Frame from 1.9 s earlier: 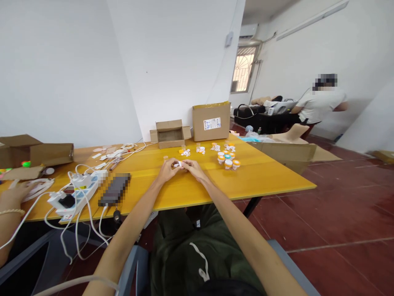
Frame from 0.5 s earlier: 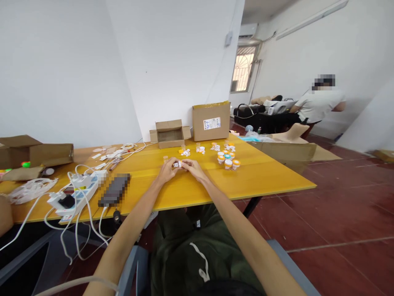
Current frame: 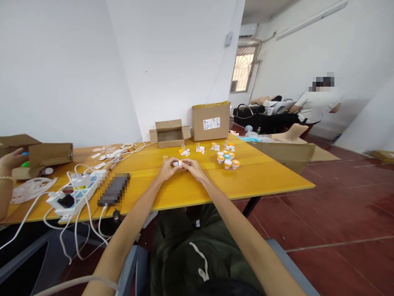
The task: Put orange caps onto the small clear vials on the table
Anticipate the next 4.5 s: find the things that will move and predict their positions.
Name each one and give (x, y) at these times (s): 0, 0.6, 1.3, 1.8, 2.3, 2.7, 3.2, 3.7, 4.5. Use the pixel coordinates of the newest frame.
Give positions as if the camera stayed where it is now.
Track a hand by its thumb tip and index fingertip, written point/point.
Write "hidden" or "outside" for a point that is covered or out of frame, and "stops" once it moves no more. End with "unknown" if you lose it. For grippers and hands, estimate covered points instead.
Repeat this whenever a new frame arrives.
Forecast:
orange and white cap: (176, 164) (176, 164) (176, 164) (160, 155) (162, 159) (171, 164) (174, 166) stops
small white insert: (180, 164) (180, 164) (179, 165) (163, 156) (164, 159) (174, 163) (177, 166) (178, 165) hidden
small clear vial: (165, 158) (165, 158) (165, 158) (165, 158) (167, 161) (181, 162) (181, 164) stops
left hand: (182, 167)/(181, 163) (181, 166)/(180, 164) (179, 167)/(180, 163) (164, 157)/(163, 155) (167, 162)/(165, 158) (175, 168)/(174, 164) (178, 171)/(178, 167) (179, 170)/(179, 165) (178, 167)/(179, 168)
right hand: (178, 164)/(178, 163) (179, 163)/(177, 166) (179, 163)/(177, 163) (172, 165)/(170, 160) (168, 164)/(162, 161) (181, 164)/(181, 161) (178, 167)/(177, 164) stops

